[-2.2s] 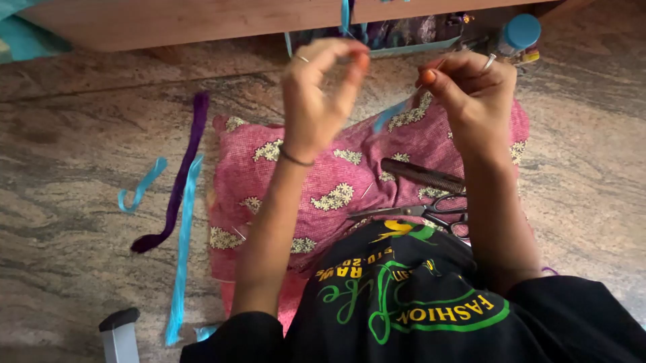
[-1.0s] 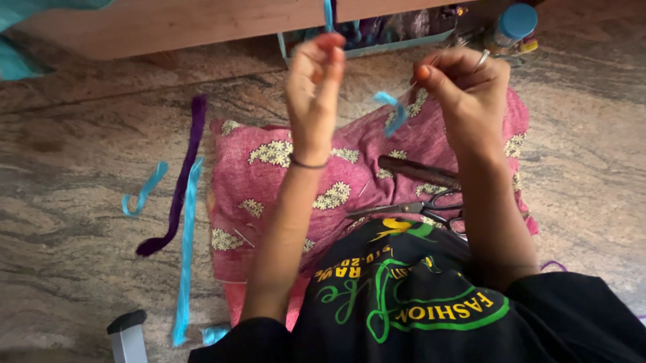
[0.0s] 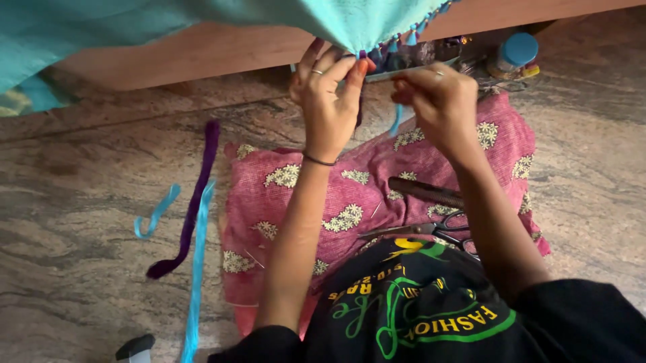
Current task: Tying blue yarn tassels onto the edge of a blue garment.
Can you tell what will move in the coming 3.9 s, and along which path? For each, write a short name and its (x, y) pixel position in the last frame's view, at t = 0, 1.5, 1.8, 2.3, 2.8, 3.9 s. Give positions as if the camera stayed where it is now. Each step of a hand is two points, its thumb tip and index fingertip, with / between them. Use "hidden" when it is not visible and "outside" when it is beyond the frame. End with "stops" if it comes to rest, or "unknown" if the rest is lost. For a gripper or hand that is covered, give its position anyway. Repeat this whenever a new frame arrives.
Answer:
turquoise garment with tassel edge: (328, 18) (331, 34) (332, 35) (334, 34) (334, 34) (299, 7)
purple yarn tassel strand: (360, 91) (354, 106) (355, 105) (355, 107) (356, 101) hidden
left hand: (367, 62)/(369, 67) (365, 74)/(367, 81) (365, 74)/(366, 81) (366, 72)/(368, 79) (366, 73)/(368, 80) (380, 73)/(388, 62)
right hand: (401, 81)/(397, 78) (385, 64)/(373, 63) (381, 66)/(370, 64) (383, 64)/(372, 63) (376, 71)/(369, 63) (411, 7)/(406, 6)

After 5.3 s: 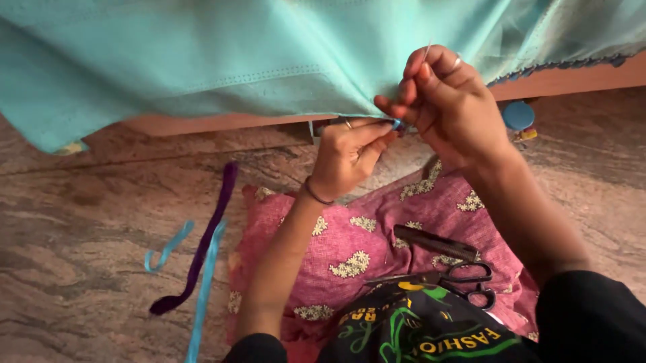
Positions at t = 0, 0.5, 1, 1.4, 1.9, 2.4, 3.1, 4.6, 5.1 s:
turquoise garment with tassel edge: (323, 52) (325, 68) (342, 73) (349, 77) (344, 80) (351, 81) (352, 82) (340, 74) (343, 78)
short light blue yarn bundle: (398, 124) (373, 122) (361, 123) (358, 119) (361, 122) (368, 110) (356, 120) stops
purple yarn tassel strand: hidden (373, 152) (367, 131) (364, 138) (363, 139) (364, 143) (379, 139) (349, 132) (362, 139)
sewing needle: (424, 61) (430, 89) (365, 207) (343, 247) (370, 256) stops
left hand: (389, 133)/(393, 123) (375, 126)/(381, 128) (359, 117)/(372, 115) (355, 113)/(370, 115) (356, 115)/(363, 105) (362, 98)/(365, 112) (363, 96)/(369, 98) (362, 123)/(361, 116) (346, 98)/(350, 118)
right hand: (417, 69)/(412, 74) (431, 89)/(418, 86) (381, 148)/(370, 145) (344, 261)/(336, 256) (358, 97)/(357, 99) (369, 116)/(357, 115) (394, 188)/(378, 179) (360, 99)/(353, 106) (360, 120)/(349, 129)

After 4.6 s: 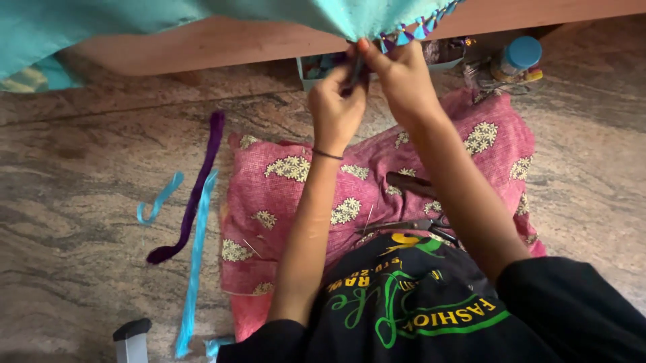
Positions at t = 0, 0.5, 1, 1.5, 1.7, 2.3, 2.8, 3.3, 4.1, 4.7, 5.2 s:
turquoise garment with tassel edge: (338, 14) (342, 17) (347, 23) (352, 22) (343, 27) (341, 27) (343, 26) (347, 27) (350, 28) (341, 13) outside
short light blue yarn bundle: (355, 71) (359, 70) (361, 80) (361, 74) (353, 76) (356, 78) (357, 83) (358, 74) (361, 78) (353, 47) (358, 46)
purple yarn tassel strand: (348, 87) (364, 94) (367, 91) (371, 70) (361, 92) (364, 71) (369, 88) (360, 91) (372, 102) (358, 85) (364, 47)
dark brown comb: (412, 185) (412, 185) (412, 185) (421, 180) (420, 176) (411, 139) (444, 85) (425, 97) (424, 119) (422, 167) (422, 167)
left hand: (363, 76)/(362, 68) (346, 43)/(350, 69) (367, 51)/(362, 79) (365, 45)/(374, 55) (358, 43)/(367, 51) (355, 42)/(363, 50) (357, 44)/(364, 50) (363, 46)/(368, 57) (364, 49)/(372, 60) (362, 54)/(370, 51) (347, 47)/(357, 52)
right hand: (361, 47)/(353, 55) (361, 70)/(348, 82) (375, 151)/(371, 134) (412, 191)/(417, 173) (430, 96)/(419, 96) (415, 113)/(398, 109) (421, 66)/(401, 57) (422, 97)/(410, 87) (407, 124)/(395, 114) (378, 42)/(366, 41) (360, 60)/(348, 66)

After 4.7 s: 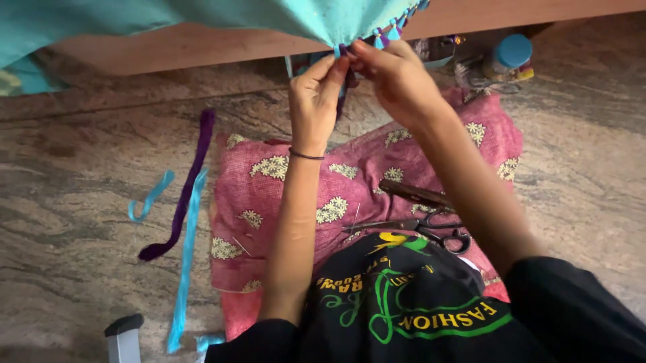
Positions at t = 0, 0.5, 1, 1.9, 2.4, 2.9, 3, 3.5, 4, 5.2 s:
turquoise garment with tassel edge: (323, 18) outside outside outside outside outside outside outside (306, 3) (301, 3)
purple yarn tassel strand: (343, 91) (349, 53) (347, 96) (339, 89) hidden hidden hidden (338, 82) (332, 84) (332, 84)
left hand: (345, 61)/(355, 56) (331, 54)/(342, 58) (345, 47)/(351, 52) (338, 47)/(338, 46) (341, 49)/(339, 53) (336, 51)/(333, 56) (335, 46)/(337, 45) (337, 40)/(340, 44) (332, 40)/(335, 46) (328, 41)/(333, 46)
right hand: (362, 47)/(351, 46) (345, 65)/(333, 71) (344, 70)/(339, 80) unknown

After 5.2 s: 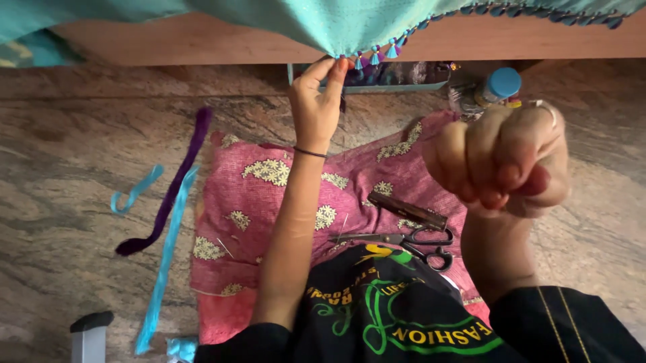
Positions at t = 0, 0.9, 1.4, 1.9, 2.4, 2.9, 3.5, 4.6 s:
turquoise garment with tassel edge: (323, 22) (333, 26) (332, 15) (311, 17) (257, 8) (323, 27) (281, 24) (328, 24)
short light blue yarn bundle: hidden (342, 89) (342, 91) (337, 93) (333, 95) (337, 64) hidden (339, 64)
thin gold thread: (560, 323) (363, 58) hidden hidden hidden hidden hidden (356, 60)
left hand: (345, 60)/(348, 65) (346, 59)/(352, 63) (346, 65)/(353, 73) (349, 64)/(352, 66) (343, 74)/(342, 70) (342, 70)/(351, 71) (348, 72)/(346, 66) (347, 66)/(350, 68)
right hand: (552, 187)/(520, 188) (384, 62)/(383, 60) (367, 68)/(358, 63) (354, 26)/(351, 19) (319, 60)/(321, 44) (352, 75)/(348, 65) (339, 60)/(333, 54) (391, 72)/(370, 66)

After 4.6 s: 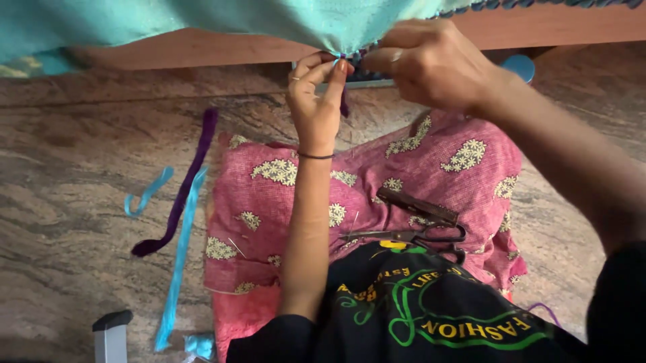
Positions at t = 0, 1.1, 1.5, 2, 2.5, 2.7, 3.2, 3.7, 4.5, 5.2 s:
turquoise garment with tassel edge: (323, 22) (330, 15) (339, 15) (340, 5) (332, 3) (333, 2) (337, 3) outside stops
short light blue yarn bundle: (336, 63) (338, 69) (342, 87) (353, 65) (350, 70) (355, 68) (358, 80) stops
purple yarn tassel strand: (345, 101) hidden hidden (365, 101) stops
thin gold thread: (353, 58) (356, 62) (358, 81) (362, 102) (353, 100) (361, 81) (348, 61) (356, 66) (357, 69) (357, 60)
left hand: (345, 65)/(348, 66) (348, 71)/(349, 68) (357, 72)/(347, 68) (358, 69)/(353, 69) (360, 69)/(352, 68) (362, 74)/(344, 73) (349, 65)/(346, 63) (359, 74)/(351, 72) (352, 66)/(349, 71) (334, 64)/(334, 64)
right hand: (390, 70)/(367, 65) (365, 67)/(360, 60) (365, 75)/(356, 66) (385, 40)/(385, 39) (369, 63)/(364, 65) (367, 59)/(364, 62) (370, 73)/(372, 75) (368, 77)/(369, 65) (376, 80)/(378, 83) (379, 78)/(388, 58)

